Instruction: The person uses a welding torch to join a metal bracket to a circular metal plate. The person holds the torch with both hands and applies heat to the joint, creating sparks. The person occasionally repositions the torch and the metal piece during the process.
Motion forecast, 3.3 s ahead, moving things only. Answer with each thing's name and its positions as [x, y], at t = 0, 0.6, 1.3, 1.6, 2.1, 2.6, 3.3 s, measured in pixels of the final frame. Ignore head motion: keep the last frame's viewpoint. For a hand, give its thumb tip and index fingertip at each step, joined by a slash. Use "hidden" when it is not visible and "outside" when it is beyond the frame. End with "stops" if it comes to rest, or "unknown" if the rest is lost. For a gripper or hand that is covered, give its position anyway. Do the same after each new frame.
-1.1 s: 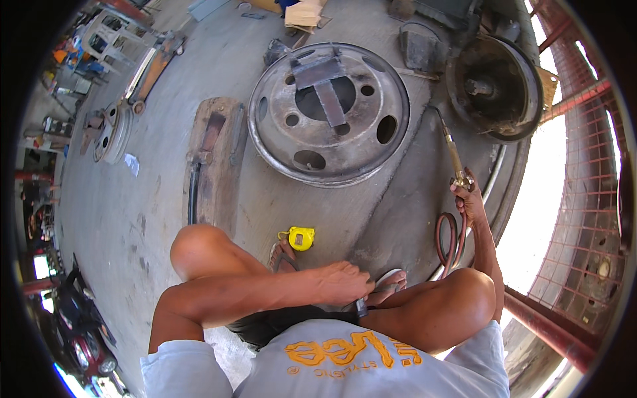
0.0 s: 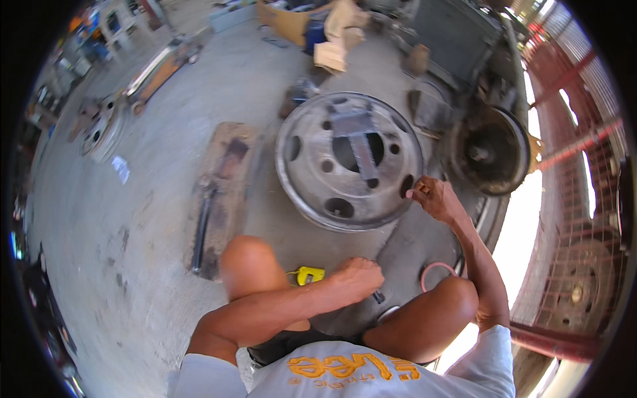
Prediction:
T-shaped metal bracket: [356, 135] [356, 135] [355, 134] [356, 134] [355, 133] [357, 128] [355, 90]
small dark lighter: [378, 296] [369, 287] [355, 276] [355, 275] [356, 271] [356, 269] [371, 294]
left hand: [363, 284]/[363, 281] [364, 247]/[359, 249] [337, 265]/[339, 260] [338, 264]/[339, 260] [339, 260]/[340, 256] [340, 259]/[340, 255] [356, 287]/[353, 290]
right hand: [410, 196]/[422, 193] [374, 183]/[391, 171] [363, 184]/[383, 170] [363, 182]/[379, 171] [361, 176]/[374, 168] [370, 158]/[370, 161] [385, 92]/[384, 96]

